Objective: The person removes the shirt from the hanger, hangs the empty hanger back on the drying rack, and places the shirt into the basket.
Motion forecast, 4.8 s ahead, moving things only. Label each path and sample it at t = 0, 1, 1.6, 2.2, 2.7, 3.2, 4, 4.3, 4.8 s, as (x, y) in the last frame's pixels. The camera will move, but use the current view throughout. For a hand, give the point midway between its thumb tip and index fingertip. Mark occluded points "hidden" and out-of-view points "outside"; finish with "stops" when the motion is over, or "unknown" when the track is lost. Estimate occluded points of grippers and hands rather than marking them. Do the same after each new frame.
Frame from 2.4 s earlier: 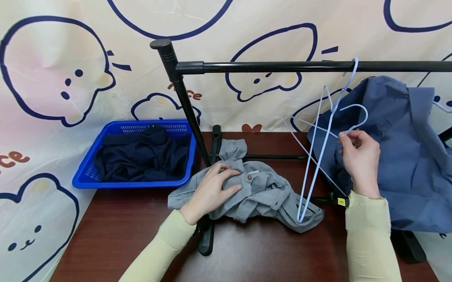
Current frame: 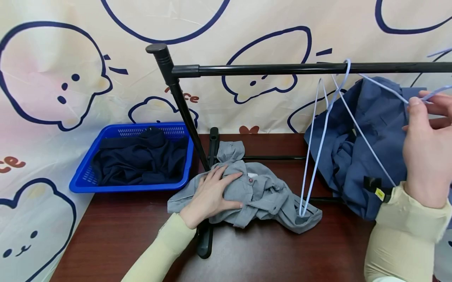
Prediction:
light blue wire hanger: (385, 129) (373, 130) (372, 132) (373, 134) (378, 139) stops
left hand: (239, 186) (237, 67) (236, 65) unknown
right hand: (422, 95) (398, 94) (394, 96) (412, 91) (418, 92) (406, 101) (344, 132) (322, 147) (290, 175)

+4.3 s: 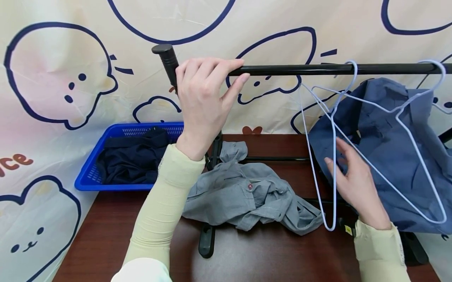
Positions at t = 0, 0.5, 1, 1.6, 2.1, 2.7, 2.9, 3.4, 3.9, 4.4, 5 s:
gray button-up shirt: (251, 196) (251, 196) (251, 193) (251, 195) (251, 194) (254, 182) (253, 174) (251, 171) (246, 173) (242, 174) (245, 172)
left hand: (241, 66) (243, 70) (249, 113) (245, 155) (238, 180) (230, 173) (223, 158) (242, 166) (243, 181) (240, 179) (230, 175)
right hand: (326, 148) (293, 176) (279, 193) (270, 192) (279, 180) (280, 157) (283, 155) (265, 171) (249, 174) (247, 175) (256, 172)

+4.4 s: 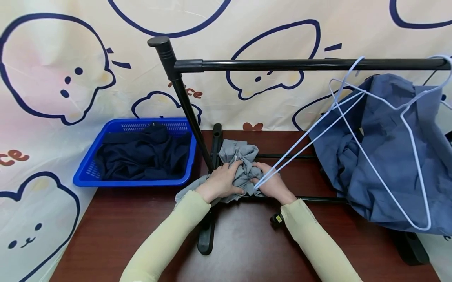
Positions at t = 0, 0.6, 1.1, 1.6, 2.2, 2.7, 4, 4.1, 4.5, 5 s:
gray button-up shirt: (242, 172) (245, 172) (231, 180) (177, 175) (138, 137) (150, 142) (151, 147) (151, 147) (154, 147) (158, 150)
left hand: (240, 176) (230, 172) (205, 174) (147, 170) (104, 129) (122, 134) (138, 148) (138, 148) (139, 148) (144, 149)
right hand: (247, 172) (256, 170) (235, 182) (184, 176) (152, 135) (162, 140) (153, 166) (153, 167) (155, 169) (159, 170)

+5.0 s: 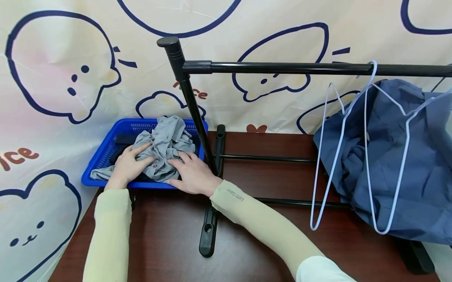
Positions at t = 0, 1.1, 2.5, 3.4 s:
gray button-up shirt: (162, 150) (143, 154) stops
left hand: (148, 149) (144, 111) (256, 71) (254, 61)
right hand: (163, 171) (182, 179) (240, 172) (281, 166)

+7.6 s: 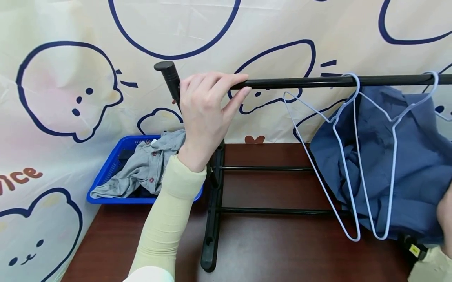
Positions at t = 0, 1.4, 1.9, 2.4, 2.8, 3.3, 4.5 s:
slate blue shirt: (392, 164) (394, 167) (378, 171) (357, 182) (346, 178) (335, 177) (310, 181)
light blue wire hanger: hidden hidden (439, 151) (379, 153) (354, 160) (348, 162) (320, 160)
right hand: (258, 140) (259, 144) outside (394, 184) (367, 177) (354, 171) (321, 174)

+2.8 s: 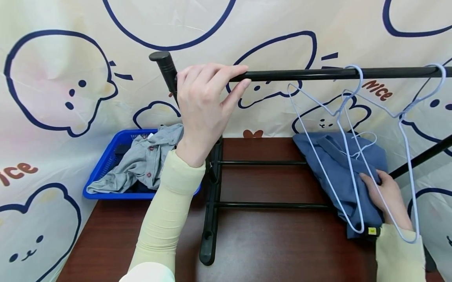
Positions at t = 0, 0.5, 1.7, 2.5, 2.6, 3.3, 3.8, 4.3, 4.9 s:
slate blue shirt: (344, 174) (334, 173) (308, 177) (284, 184) (283, 184) (273, 198) (274, 200) (264, 206) (256, 205)
light blue wire hanger: (353, 156) (347, 158) (318, 156) (288, 162) (285, 163) (277, 188) (280, 179) (271, 181) (258, 183)
left hand: (244, 72) (243, 73) (252, 133) (246, 152) (247, 154) (248, 195) (247, 192) (226, 192) (215, 187)
right hand: (365, 172) (352, 166) (319, 169) (288, 171) (286, 173) (284, 193) (284, 181) (279, 187) (264, 182)

